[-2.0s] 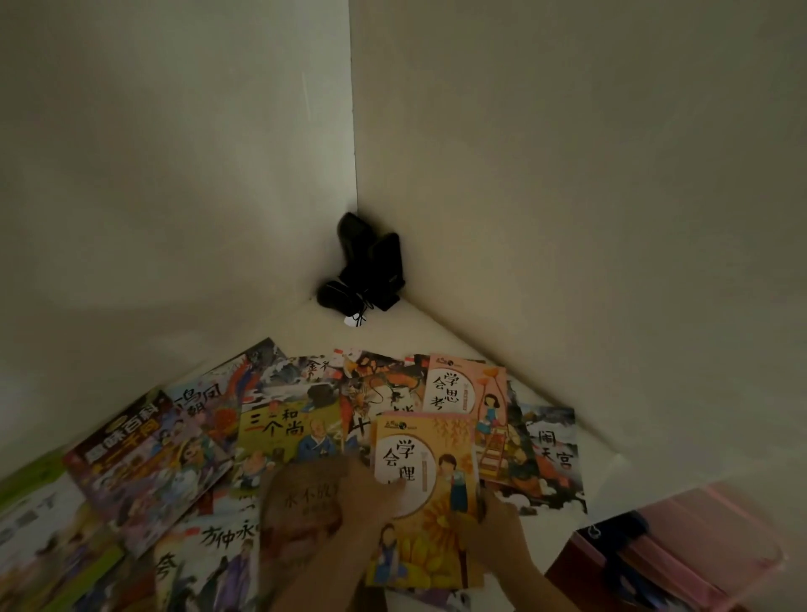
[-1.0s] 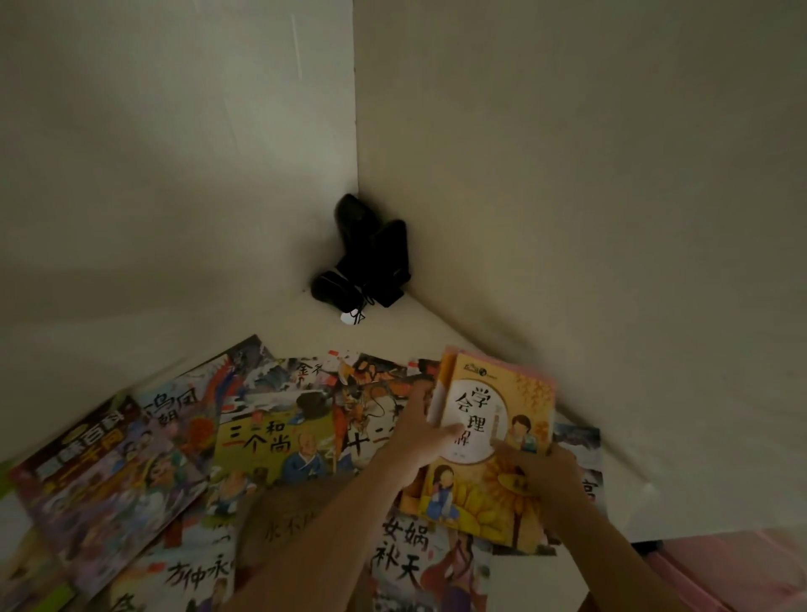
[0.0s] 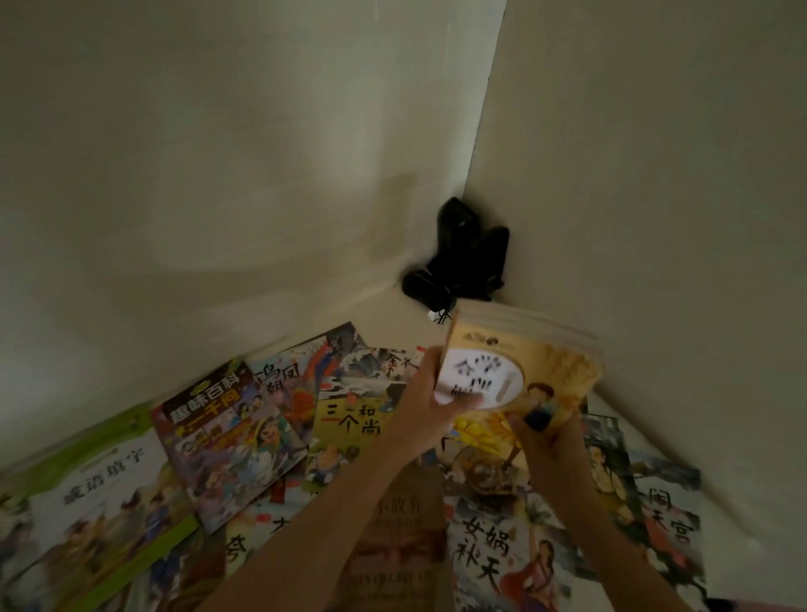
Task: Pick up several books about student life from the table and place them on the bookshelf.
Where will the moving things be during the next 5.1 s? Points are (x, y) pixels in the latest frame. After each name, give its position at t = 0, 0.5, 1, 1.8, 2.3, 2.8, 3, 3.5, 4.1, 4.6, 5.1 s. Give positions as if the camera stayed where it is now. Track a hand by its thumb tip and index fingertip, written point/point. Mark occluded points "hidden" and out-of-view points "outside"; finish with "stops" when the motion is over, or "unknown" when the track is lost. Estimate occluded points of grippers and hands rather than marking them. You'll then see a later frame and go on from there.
yellow sunflower book stack (学会理解): (511, 385) (405, 552) (369, 544) (142, 544) (158, 534) (179, 480) (171, 474) (162, 478) (151, 478) (70, 484) hidden
green idiom book (成语填字): (107, 511) (107, 511) (107, 511) (101, 475) outside (166, 531) (163, 534) (150, 527) (136, 510) (123, 495) outside
white book with red deer (精进): hidden outside outside outside outside outside outside outside (109, 550) (100, 563) outside
left hand: (479, 392)/(462, 352) (390, 532)/(337, 515) (347, 537)/(311, 516) (95, 516)/(69, 523) outside outside outside outside (86, 585)/(69, 531) (79, 594)/(18, 519) outside

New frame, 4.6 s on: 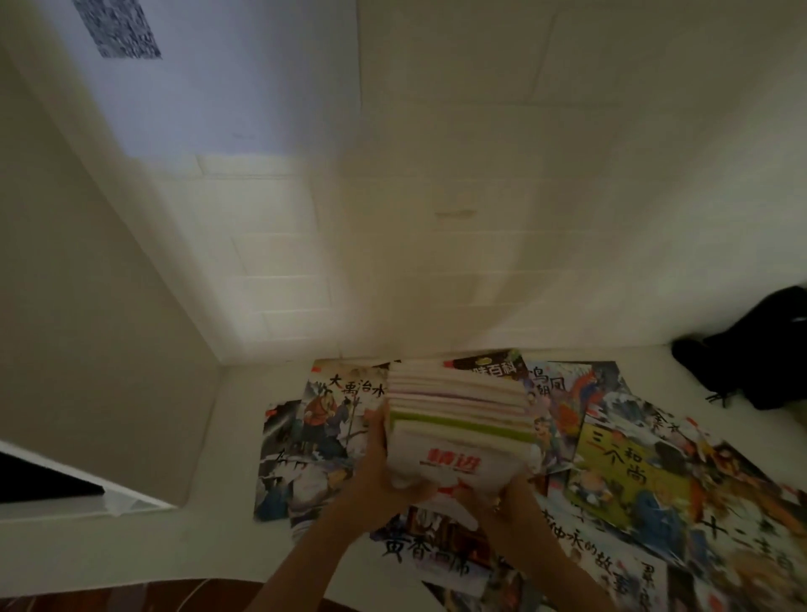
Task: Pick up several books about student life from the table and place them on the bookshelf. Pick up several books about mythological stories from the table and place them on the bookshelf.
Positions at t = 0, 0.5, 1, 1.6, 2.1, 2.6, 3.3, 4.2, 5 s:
yellow sunflower book stack (学会理解): (459, 401) (429, 243) hidden hidden hidden hidden hidden hidden hidden
green idiom book (成语填字): (460, 425) (447, 288) hidden hidden hidden hidden hidden hidden hidden
white book with red deer (精进): (454, 469) (434, 452) hidden hidden hidden hidden hidden hidden hidden
flood myth picture book (大禹治水): (338, 432) (338, 432) (338, 432) (338, 432) (338, 432) (338, 432) (338, 432) (338, 432) (397, 414)
dark gray picture book: (276, 461) hidden hidden hidden hidden hidden hidden (275, 450) (336, 409)
left hand: (426, 482)/(395, 405) (383, 459)/(294, 336) unknown
right hand: (459, 483)/(477, 438) (440, 456)/(495, 333) unknown

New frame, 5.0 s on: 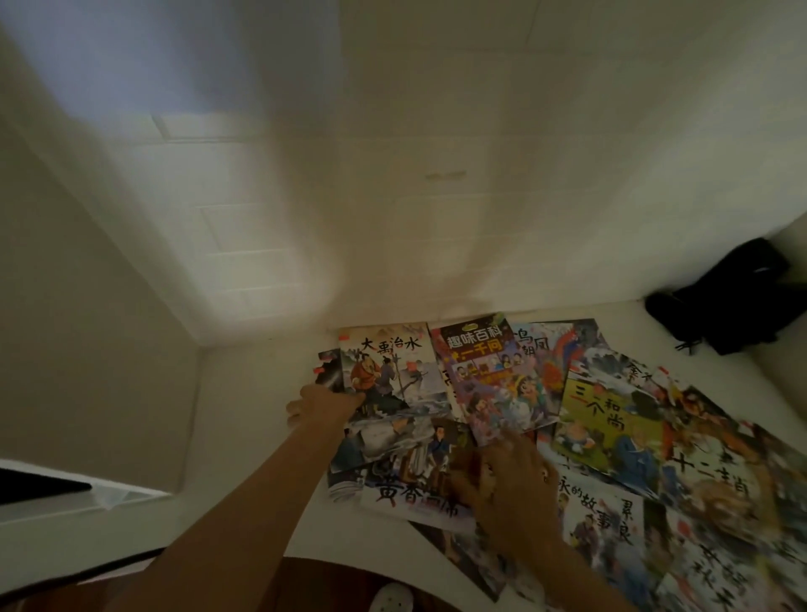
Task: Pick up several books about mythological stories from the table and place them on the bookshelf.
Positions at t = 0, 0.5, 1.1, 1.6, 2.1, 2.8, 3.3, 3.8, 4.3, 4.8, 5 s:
purple encyclopedia book (趣味百科): (492, 376) (491, 375) (407, 405) (338, 396) (346, 389) (367, 410) (362, 384) (449, 290) (480, 372) (474, 376) (474, 358)
flood myth picture book (大禹治水): (393, 385) (391, 385) (340, 370) (319, 306) (351, 294) (357, 325) (359, 299) (463, 203) (486, 334) (496, 359) (499, 369)
dark gray picture book: (330, 385) (332, 394) (344, 451) (319, 404) (291, 352) (303, 425) (299, 380) (355, 262) hidden hidden hidden
left hand: (369, 387)/(317, 397) (365, 399)/(333, 395) (356, 391)/(354, 386) (318, 386)/(307, 364) (329, 375)/(321, 353) (330, 386)/(328, 384) (334, 374)/(328, 356) (395, 298)/(391, 272) (443, 377)/(437, 338) (437, 383)/(433, 347) (444, 359)/(428, 334)
right hand: (453, 470)/(478, 462) (487, 390)/(543, 359) (410, 426)/(448, 387) (427, 412)/(435, 402) (369, 417)/(384, 389) (404, 412)/(398, 400) (393, 400)/(403, 380) (470, 319)/(487, 314) (505, 387)/(518, 364) (499, 389)/(500, 379) (495, 382)/(501, 374)

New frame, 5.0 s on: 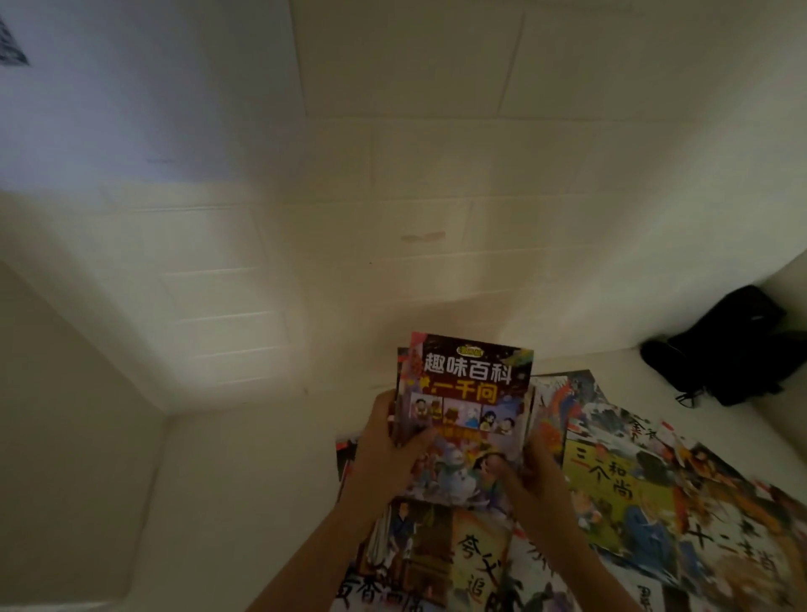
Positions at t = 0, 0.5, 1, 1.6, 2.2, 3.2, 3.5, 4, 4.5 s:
purple encyclopedia book (趣味百科): (464, 423) (424, 439) (252, 492) stops
flood myth picture book (大禹治水): (493, 435) (505, 464) (464, 466) (433, 464) (401, 546) (483, 461) (490, 453) (493, 441) (482, 444)
brown picture book (黄香温席): (403, 555) (403, 555) (403, 555) (403, 555) outside hidden hidden hidden hidden
green three monks book (三个和尚): (620, 495) (620, 495) (620, 495) (620, 495) (620, 495) (620, 495) (602, 487) (579, 466) (535, 428)
left hand: (431, 427)/(413, 397) (389, 436)/(375, 430) (327, 453)/(297, 418) (393, 464)/(381, 421) (370, 515)/(340, 496) (451, 436)/(448, 444) (460, 429)/(403, 405) (463, 418)/(450, 399) (470, 433)/(468, 431)
right hand: (488, 454)/(494, 443) (514, 464)/(531, 439) (505, 469)/(521, 438) (459, 470)/(494, 430) (421, 556)/(459, 516) (513, 434)/(522, 429) (594, 444)/(601, 432) (576, 459)/(605, 431) (542, 429)/(537, 424)

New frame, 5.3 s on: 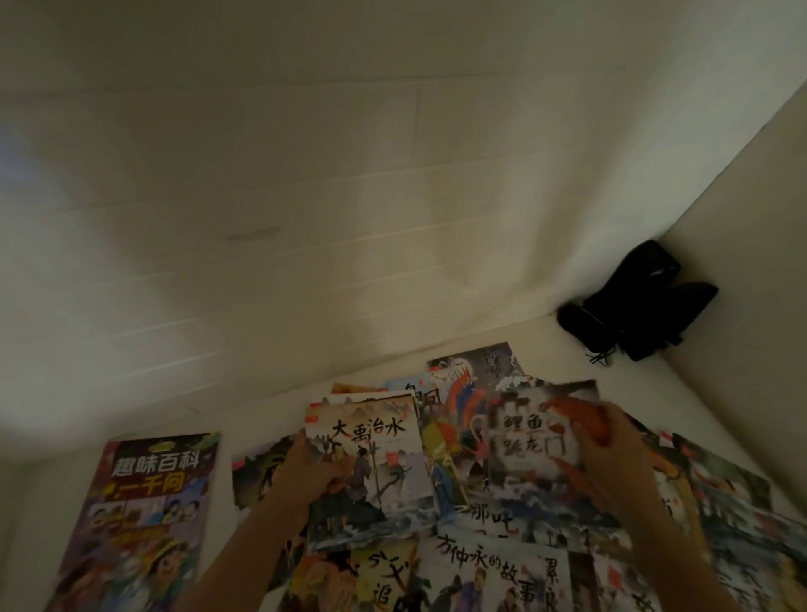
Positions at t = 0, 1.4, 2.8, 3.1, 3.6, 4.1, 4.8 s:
red carp picture book (鲤鱼跳龙门): (551, 454) (376, 477) (372, 461) (271, 451) (98, 583) (98, 594) (98, 594)
orange sun picture book (夸父追日): (353, 578) (353, 578) (353, 578) (353, 578) (353, 578) (368, 589) (458, 584)
pale story book (方仲永的故事): (492, 574) (492, 574) (492, 574) (492, 574) (492, 574) outside (555, 607)
left hand: (347, 466)/(343, 469) (354, 474)/(339, 414) (340, 449)/(330, 418) (248, 452)/(235, 434) (94, 589)/(39, 584) (394, 580)/(336, 497) (460, 548)/(425, 495)
right hand: (570, 421)/(579, 407) (406, 475)/(426, 442) (399, 456)/(419, 416) (301, 461)/(326, 415) (151, 568)/(158, 560) (462, 573)/(519, 526) outside/(570, 574)

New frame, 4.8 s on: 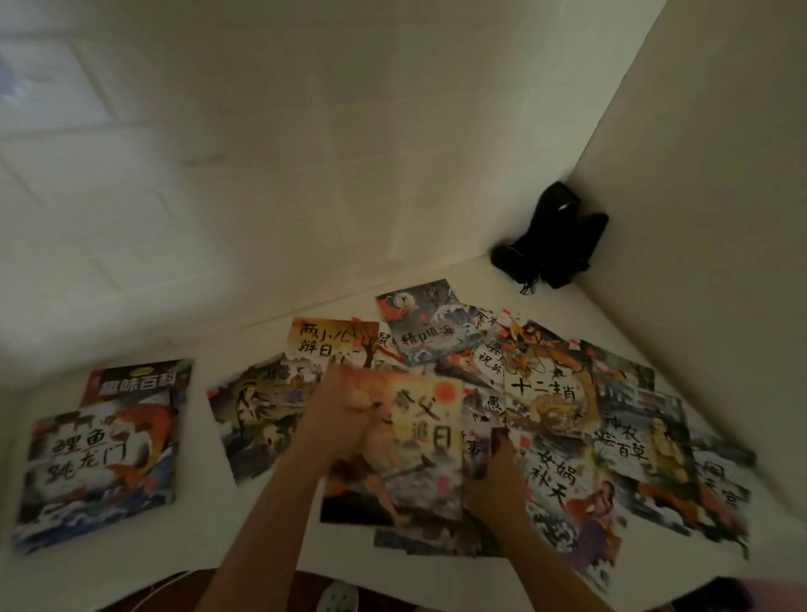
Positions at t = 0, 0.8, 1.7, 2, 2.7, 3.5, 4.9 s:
orange sun picture book (夸父追日): (395, 445) (556, 403) (575, 430) (645, 473) (678, 439) (649, 423) hidden
orange zodiac picture book (十二生肖): (549, 385) hidden (585, 371) hidden hidden hidden hidden
olive green picture book: (618, 368) (618, 368) (618, 368) (618, 368) (624, 361) (657, 370) hidden
goddess picture book (女娲补天): (570, 505) (570, 505) (570, 505) (570, 505) (570, 505) (531, 407) (619, 405)
left hand: (388, 404)/(363, 375) (532, 409)/(506, 389) (576, 419)/(529, 391) unknown
right hand: (456, 467)/(487, 439) (598, 398)/(599, 399) (607, 419)/(616, 420) (685, 458)/(696, 462) (687, 441)/(714, 434) (675, 427)/(695, 410) (629, 412)/(646, 425)

